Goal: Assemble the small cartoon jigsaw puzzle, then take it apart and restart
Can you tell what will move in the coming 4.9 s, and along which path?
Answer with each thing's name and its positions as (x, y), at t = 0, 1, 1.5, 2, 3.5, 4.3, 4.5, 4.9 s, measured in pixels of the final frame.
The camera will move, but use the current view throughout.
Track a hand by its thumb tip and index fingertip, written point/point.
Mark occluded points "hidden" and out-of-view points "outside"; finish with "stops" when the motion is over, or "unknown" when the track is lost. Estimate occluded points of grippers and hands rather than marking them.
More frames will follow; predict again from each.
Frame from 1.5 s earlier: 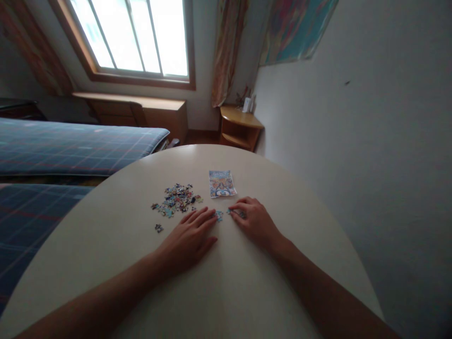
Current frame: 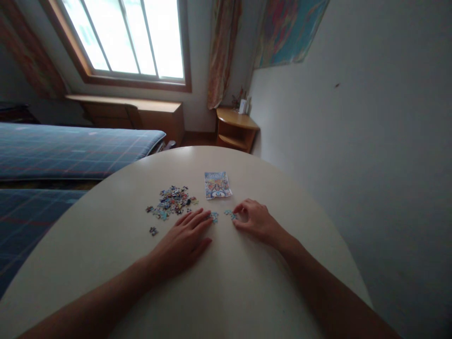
right hand: (235, 220)/(234, 214) (230, 220)/(233, 216) (231, 220)/(232, 216) (232, 219)/(232, 212) (235, 234)/(227, 217) (230, 231)/(225, 220) (230, 220)/(226, 219) (228, 217)/(225, 213)

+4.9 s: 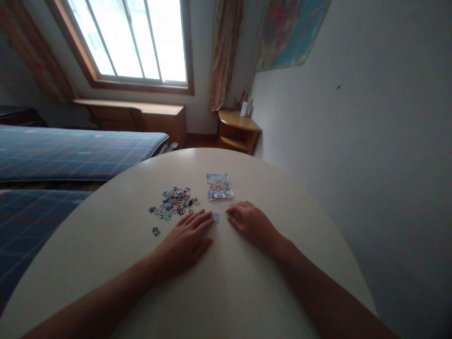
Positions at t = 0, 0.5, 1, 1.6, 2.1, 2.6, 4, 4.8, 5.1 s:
light blue puzzle piece: (229, 215) (227, 220) (224, 226) (232, 216) (229, 213) stops
blue puzzle piece with dark markings: hidden hidden hidden hidden hidden hidden (179, 209) (211, 227) (213, 226)
left hand: (209, 239)/(216, 221) (207, 236)/(215, 219) (211, 251)/(227, 228) (212, 248)/(223, 230) (171, 211)/(172, 209) (156, 219)/(162, 214) (180, 210)/(181, 212) (205, 224)/(202, 221) (206, 232)/(208, 225)
right hand: (229, 218)/(226, 214) (227, 224)/(223, 223) (229, 232)/(222, 221) (237, 216)/(235, 219) (234, 218)/(227, 211) (233, 219)/(226, 209) (228, 223)/(220, 213) (213, 231)/(217, 229) (215, 230)/(220, 228)

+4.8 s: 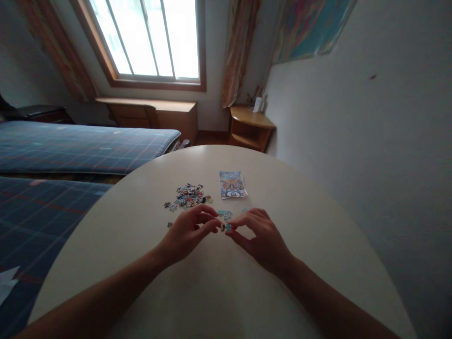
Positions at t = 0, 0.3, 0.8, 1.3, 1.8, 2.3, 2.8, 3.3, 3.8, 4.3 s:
left hand: (220, 223)/(216, 220) (221, 231)/(222, 225) (223, 233)/(221, 231) (225, 239)/(218, 240) (226, 240)/(221, 230) (224, 234)/(222, 226) (223, 232)/(221, 230) (224, 235)/(219, 225) (222, 229)/(219, 226) (221, 230)/(220, 227)
right hand: (228, 231)/(231, 229) (230, 230)/(235, 228) (231, 230)/(227, 223) (232, 232)/(220, 221) (231, 233)/(217, 220) (232, 225)/(231, 214) (232, 231)/(230, 217) (231, 232)/(224, 229) (230, 228)/(225, 224) (230, 229)/(226, 220)

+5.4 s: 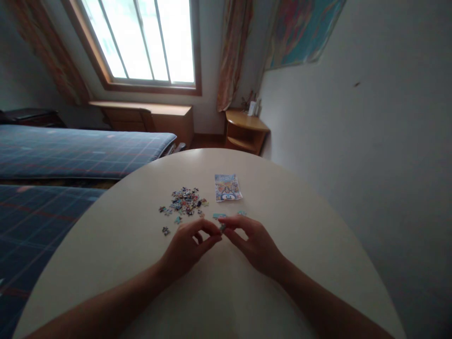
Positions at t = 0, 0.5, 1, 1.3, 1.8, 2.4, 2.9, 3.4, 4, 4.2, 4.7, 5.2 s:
blue puzzle piece with dark markings: (222, 228) (253, 216) (251, 214) (249, 215) (251, 218) stops
left hand: (218, 235)/(217, 234) (224, 261)/(233, 232) (223, 261)/(232, 232) (224, 261)/(232, 233) (223, 261)/(233, 232) (230, 257)/(240, 226) (238, 247)/(245, 219) stops
right hand: (225, 231)/(219, 222) (256, 215)/(250, 216) (252, 214)/(247, 215) (251, 216)/(246, 216) (253, 215)/(249, 214) (251, 221)/(249, 219) (251, 222)/(249, 219) (249, 220)/(244, 218) (248, 226)/(246, 225) (249, 230)/(245, 225) (245, 234)/(241, 222) (247, 222)/(243, 219)

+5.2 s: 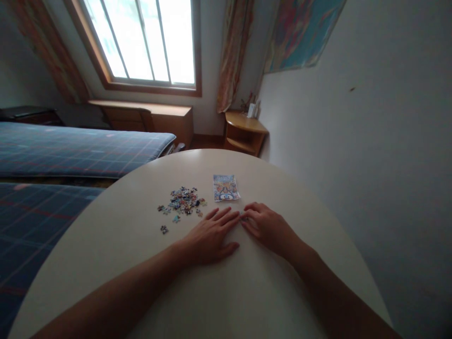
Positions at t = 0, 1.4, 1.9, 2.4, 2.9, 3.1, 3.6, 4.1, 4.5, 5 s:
turquoise puzzle piece: (177, 219) (213, 213) (231, 216) stops
left hand: (236, 246)/(245, 217) (212, 217)/(210, 218) (228, 218)/(225, 214) (230, 221)/(227, 215) (228, 218)/(228, 215) (227, 216)/(227, 216) (227, 217)/(225, 218) (228, 218)/(225, 220) stops
right hand: (244, 222)/(241, 219) (239, 221)/(234, 210) (234, 221)/(228, 214) (234, 218)/(230, 215) (236, 215)/(231, 211) (235, 216)/(230, 212) (233, 218)/(232, 206) (234, 215)/(229, 211) (234, 216)/(229, 213) (231, 220)/(228, 211)

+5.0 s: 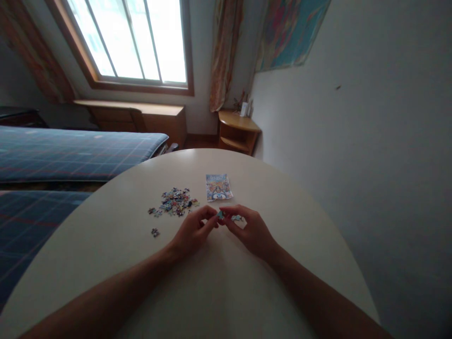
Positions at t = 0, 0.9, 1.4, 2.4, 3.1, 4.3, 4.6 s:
turquoise puzzle piece: (220, 215) (222, 215) (247, 212) (245, 213) (240, 213) stops
left hand: (221, 217)/(220, 222) (219, 217)/(221, 219) (230, 251)/(239, 223) (230, 253)/(238, 226) unknown
right hand: (223, 220)/(219, 211) (230, 217)/(224, 212) (251, 212)/(245, 210) (249, 213)/(244, 212) (243, 212)/(238, 210) (242, 215)/(241, 214) (242, 214)/(240, 215)

